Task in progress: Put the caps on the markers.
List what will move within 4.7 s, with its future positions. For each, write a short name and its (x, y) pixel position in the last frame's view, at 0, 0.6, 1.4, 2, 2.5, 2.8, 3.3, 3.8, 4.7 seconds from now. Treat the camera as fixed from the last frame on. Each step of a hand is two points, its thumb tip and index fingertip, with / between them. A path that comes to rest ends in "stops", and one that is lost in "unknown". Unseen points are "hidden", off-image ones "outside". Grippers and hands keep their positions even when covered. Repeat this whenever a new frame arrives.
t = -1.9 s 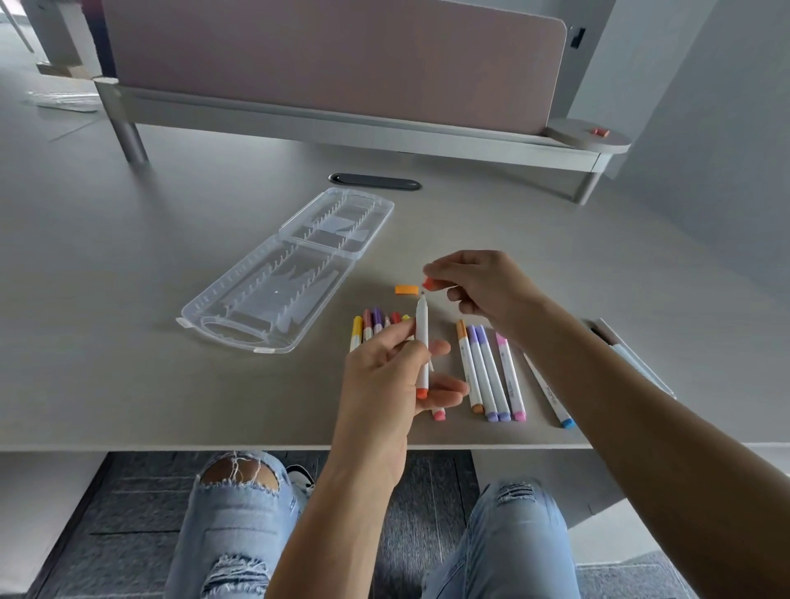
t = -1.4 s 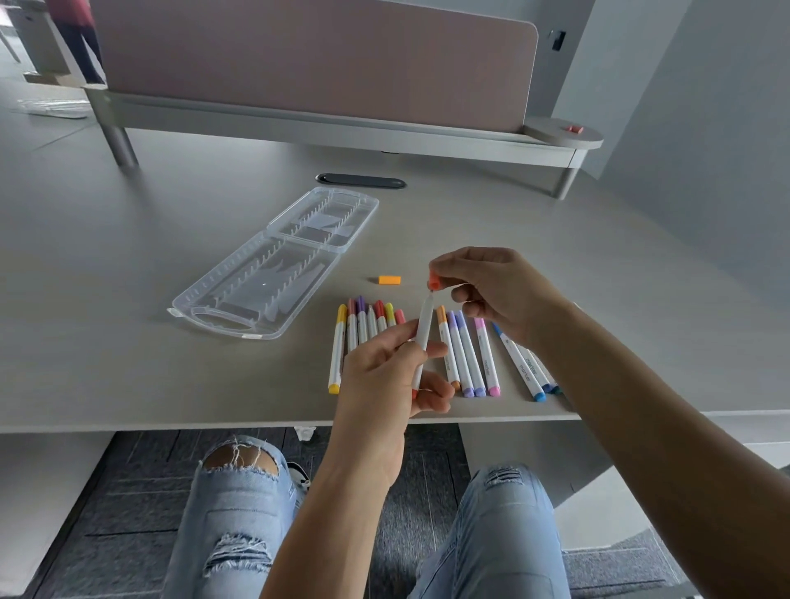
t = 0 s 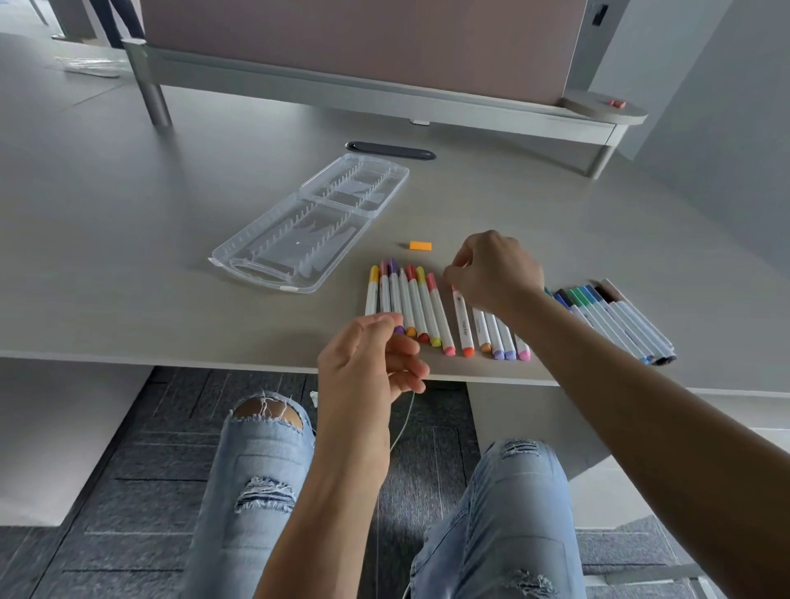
orange marker cap: (421, 246) (420, 245) (418, 245) (419, 257) (425, 270) (424, 275) (417, 256) (429, 267) (429, 267)
orange marker: (406, 303) (404, 309) (382, 289) (396, 292) (417, 310) (417, 312) (417, 296) (424, 297) (424, 297)
left hand: (386, 325)/(406, 324) (358, 317)/(369, 318) (392, 298)/(388, 270) (393, 316)/(405, 274) (418, 330)/(444, 300) (416, 333)/(437, 308) (392, 297)/(406, 292) (388, 297)/(390, 295) (284, 274)/(293, 271)
right hand: (444, 267)/(449, 271) (395, 272)/(416, 270) (420, 247)/(423, 242) (432, 260)/(415, 257) (438, 257)/(418, 249) (437, 266)/(427, 264) (421, 242)/(414, 246) (448, 251)/(439, 257) (476, 316)/(461, 332)

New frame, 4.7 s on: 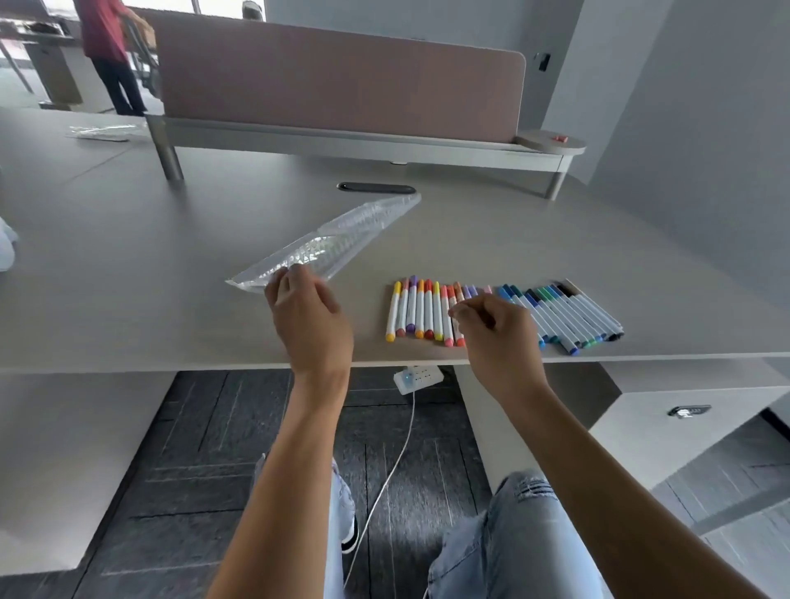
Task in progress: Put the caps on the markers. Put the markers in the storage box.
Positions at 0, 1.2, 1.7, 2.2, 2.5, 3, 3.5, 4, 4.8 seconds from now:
clear plastic storage box: (331, 242) (571, 454) (546, 413) (528, 380) (524, 363) (526, 359) (514, 337) (528, 349) (501, 336)
left hand: (310, 289)/(316, 286) (448, 501)/(447, 489) (434, 452)/(438, 439) (420, 413)/(424, 402) (423, 393)/(425, 381) (429, 394)/(427, 384) (421, 360)/(418, 366) (508, 327)/(473, 320) (510, 326)/(474, 302)
right hand: (462, 309)/(452, 323) (618, 459)/(586, 461) (596, 418)/(573, 424) (573, 389)/(554, 396) (568, 370)/(550, 377) (572, 365)/(549, 374) (563, 346)/(547, 377) (587, 321)/(584, 343) (531, 307)/(547, 312)

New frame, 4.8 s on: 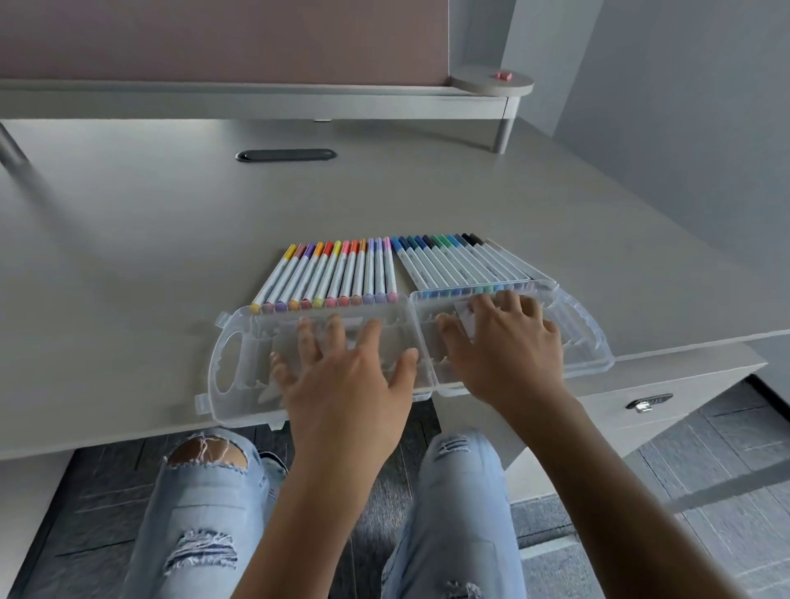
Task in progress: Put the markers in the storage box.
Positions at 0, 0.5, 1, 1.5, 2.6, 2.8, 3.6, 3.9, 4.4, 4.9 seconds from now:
black marker: (495, 261) (495, 261) (495, 261) (495, 261) (552, 248) (545, 245) (548, 243) (523, 237) (313, 334) (250, 354)
dark brown marker: (444, 263) (444, 263) hidden hidden hidden hidden hidden (444, 230) (190, 341) (110, 372)
left hand: (412, 347)/(373, 312) (446, 286)/(405, 279) (449, 241)/(440, 258) (441, 239)/(441, 249) (487, 228)/(476, 240) (449, 237)/(437, 239) (456, 223)/(437, 231) (441, 222)/(437, 250) (183, 337)/(195, 342) (104, 368)/(127, 379)
right hand: (448, 311)/(475, 309) (507, 254)/(494, 255) (493, 241)/(500, 241) (482, 243)/(498, 241) (550, 241)/(578, 254) (543, 240)/(568, 253) (547, 237)/(555, 252) (525, 235)/(521, 260) (308, 312)/(315, 321) (243, 333)/(259, 324)

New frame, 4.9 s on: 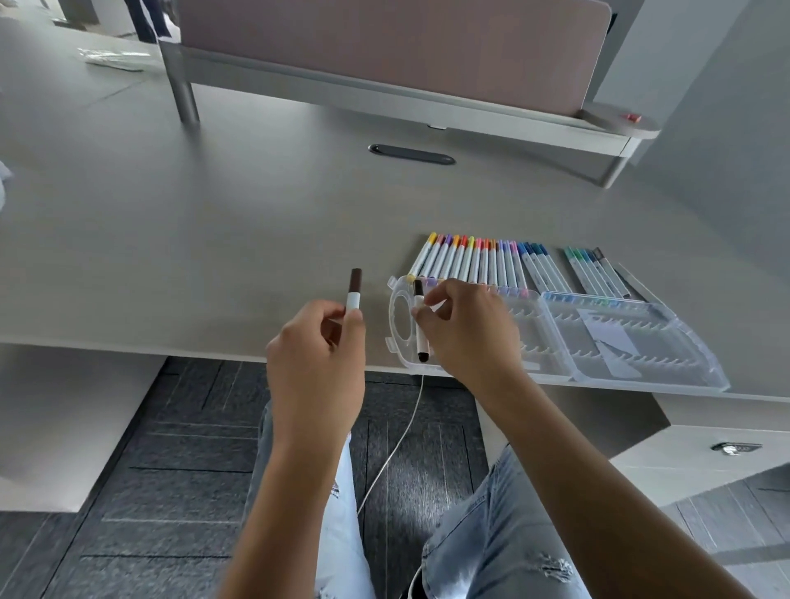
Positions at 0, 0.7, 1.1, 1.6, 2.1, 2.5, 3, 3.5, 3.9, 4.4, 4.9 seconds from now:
dark brown marker: (352, 309) (416, 300) (435, 313) (434, 314) (432, 323) stops
light brown marker: (614, 273) (614, 273) (614, 273) (614, 273) (614, 273) (614, 273) (637, 262) (699, 280) (689, 273) (528, 311) (446, 323)
dark gray marker: (606, 274) (606, 274) (606, 274) (606, 274) (606, 274) (606, 274) (614, 266) (623, 256) (631, 247) (482, 291) (395, 293)
left hand: (351, 304)/(359, 318) (411, 292)/(417, 306) (436, 297)/(434, 288) (429, 308)/(433, 300) (562, 271)/(561, 267) (599, 262)/(595, 267) (608, 265)/(606, 271) (627, 270)/(622, 269) (631, 245)/(624, 265) (482, 297)/(479, 305) (399, 299)/(400, 305)
right hand: (420, 302)/(427, 297) (471, 299)/(468, 311) (500, 306)/(494, 320) (496, 311)/(493, 328) (637, 285)/(629, 284) (637, 278)/(634, 284) (643, 265)/(651, 279) (700, 283)/(707, 303) (695, 276)/(684, 289) (528, 307)/(528, 304) (449, 307)/(456, 304)

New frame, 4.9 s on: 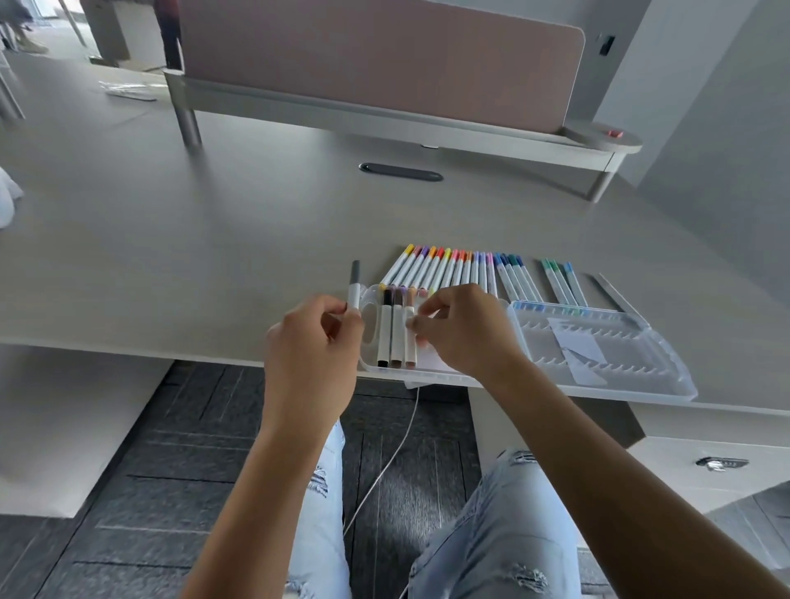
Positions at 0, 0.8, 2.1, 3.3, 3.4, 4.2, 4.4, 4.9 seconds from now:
dark gray marker: (353, 298) (399, 314) (423, 324) stops
pale gray marker: (618, 298) (618, 298) (618, 298) (613, 265) (619, 254) (492, 330) (452, 330) (433, 331)
navy blue marker: (513, 279) (513, 279) (513, 279) hidden hidden (439, 279) (372, 278) (364, 291)
left hand: (351, 303)/(356, 308) (395, 304)/(399, 298) (546, 292)/(542, 297) (523, 276)/(518, 272) (528, 274)/(520, 272) (438, 292)/(437, 298) (375, 292)/(375, 294) (364, 305)/(371, 304)
right hand: (412, 313)/(421, 311) (449, 312)/(439, 311) (610, 300)/(599, 302) (621, 266)/(619, 273) (625, 256)/(624, 265) (489, 305)/(493, 297) (450, 309)/(458, 297) (445, 313)/(442, 320)

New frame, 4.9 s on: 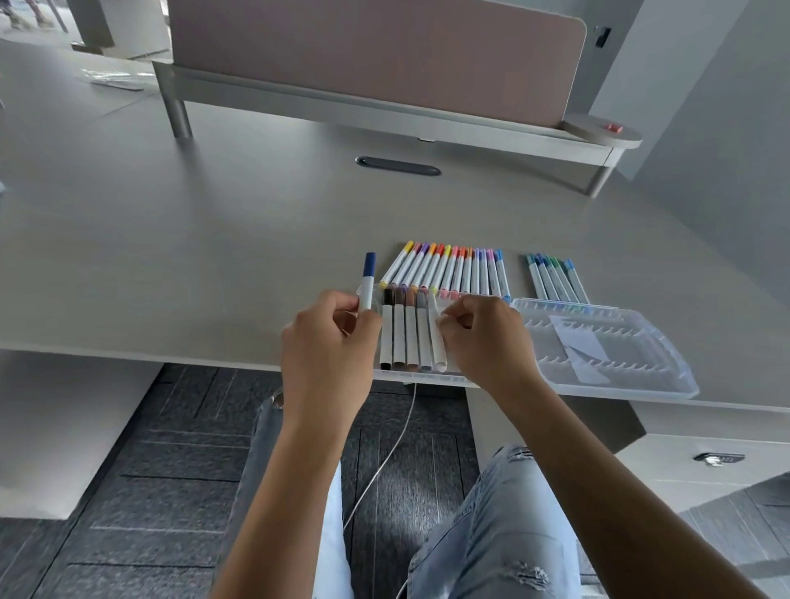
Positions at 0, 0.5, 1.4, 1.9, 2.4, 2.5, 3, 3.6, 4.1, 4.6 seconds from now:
pale gray marker: (436, 331) (437, 332) (443, 311) (443, 311) (443, 311) (443, 311) (443, 311) (443, 311) hidden hidden
navy blue marker: (365, 291) (398, 309) (448, 318) (447, 317) (447, 315) (448, 315) (448, 313) (448, 313) (448, 313) hidden
royal blue marker: (547, 279) (547, 279) (547, 279) (547, 279) (547, 279) (547, 279) (548, 278) (618, 265) (612, 268) (607, 270)
left hand: (367, 306)/(373, 305) (395, 308)/(396, 296) (455, 323)/(447, 320) (450, 324)/(447, 317) (503, 297)/(490, 308) (536, 278)/(520, 293) (540, 260)/(528, 275) (540, 267)/(535, 270) (498, 243)/(504, 251) (507, 274)/(502, 265)
right hand: (448, 313)/(444, 319) (441, 318)/(441, 328) (514, 308)/(504, 322) (507, 314)/(494, 324) (567, 283)/(559, 286) (568, 279)/(564, 282) (547, 275)/(572, 278) (621, 265)/(621, 287) (620, 265)/(615, 288) (614, 269)/(613, 295)

